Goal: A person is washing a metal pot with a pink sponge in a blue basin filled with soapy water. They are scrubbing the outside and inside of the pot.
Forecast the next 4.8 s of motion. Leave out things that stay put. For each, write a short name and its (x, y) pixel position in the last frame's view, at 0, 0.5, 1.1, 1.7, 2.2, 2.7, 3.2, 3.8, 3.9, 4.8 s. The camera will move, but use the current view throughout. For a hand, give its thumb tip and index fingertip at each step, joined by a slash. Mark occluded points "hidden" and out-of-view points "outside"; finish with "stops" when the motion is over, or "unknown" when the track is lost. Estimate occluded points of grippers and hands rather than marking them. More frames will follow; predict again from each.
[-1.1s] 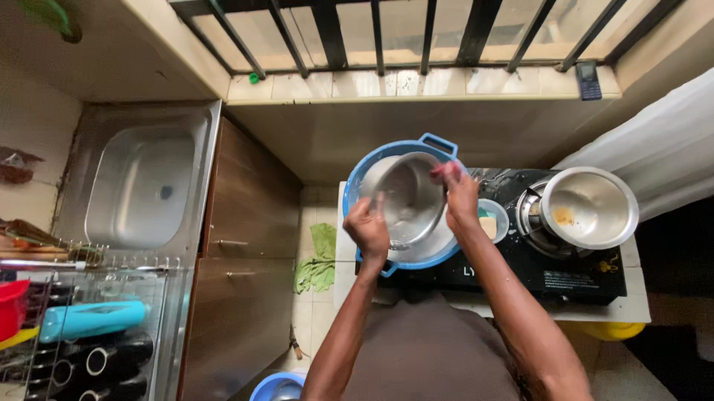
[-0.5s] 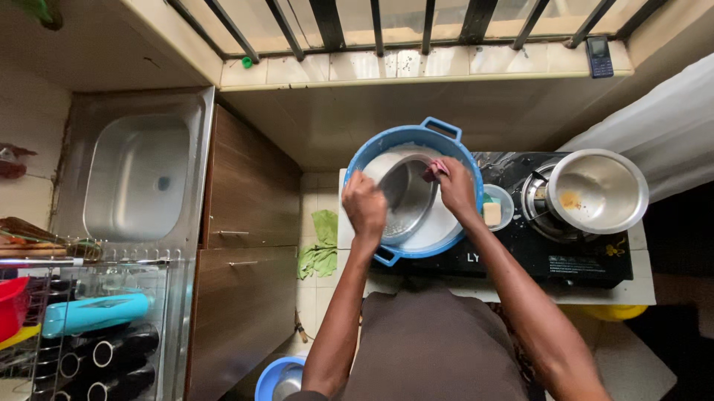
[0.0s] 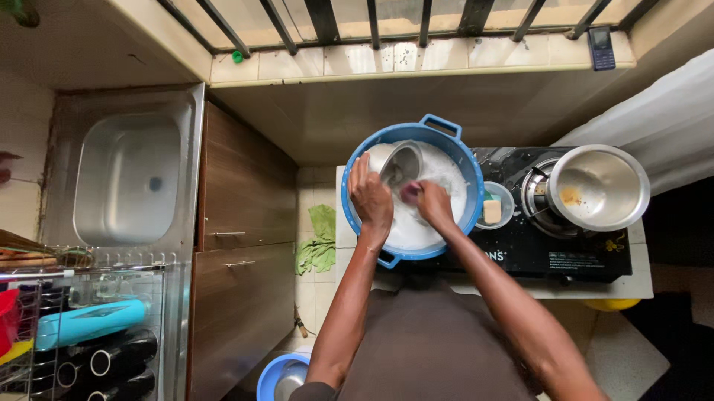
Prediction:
pink sponge: (411, 192) hidden hidden hidden hidden (393, 186) (391, 182) (418, 171) (408, 170) hidden
left hand: (374, 185)/(378, 183) (375, 178)/(372, 175) (378, 180)/(373, 176) (378, 179)/(375, 174) (378, 186)/(376, 169) (379, 186)/(376, 168) (376, 178)/(374, 170) (390, 188)/(387, 166) (387, 182)/(384, 165) (375, 181)/(372, 167)
right hand: (413, 194)/(408, 191) (403, 210)/(397, 197) (376, 188)/(370, 185) (380, 211)/(375, 196) (423, 200)/(426, 199) (393, 191)/(391, 175) (387, 194)/(382, 187) (415, 189)/(408, 167) (416, 186)/(402, 164) (403, 198)/(396, 187)

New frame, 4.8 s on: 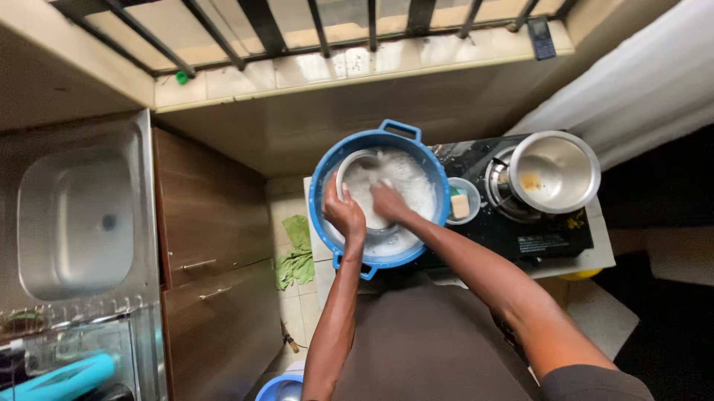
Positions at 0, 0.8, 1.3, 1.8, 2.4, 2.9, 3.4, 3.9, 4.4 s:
clean metal pot: (368, 190) (372, 195) (364, 184) (372, 193) (370, 185) (359, 182) (375, 169) (357, 171) (348, 169)
pink sponge: hidden hidden hidden (359, 160) (365, 181) (378, 213) (378, 191) hidden hidden
left hand: (342, 190)/(337, 176) (345, 188)/(340, 175) (340, 186)/(335, 175) (384, 191)/(369, 179) (355, 181)/(350, 174) (345, 185)/(351, 191) (368, 196)/(367, 207) (318, 195)/(308, 166) (322, 196)/(308, 195)
right hand: (373, 202)/(365, 191) (372, 177)/(362, 176) (342, 205)/(335, 202) (349, 175)/(347, 169) (368, 186)/(364, 171) (375, 202)/(377, 200) (365, 191)/(366, 185) (387, 197)/(371, 200) (381, 189)/(377, 204)

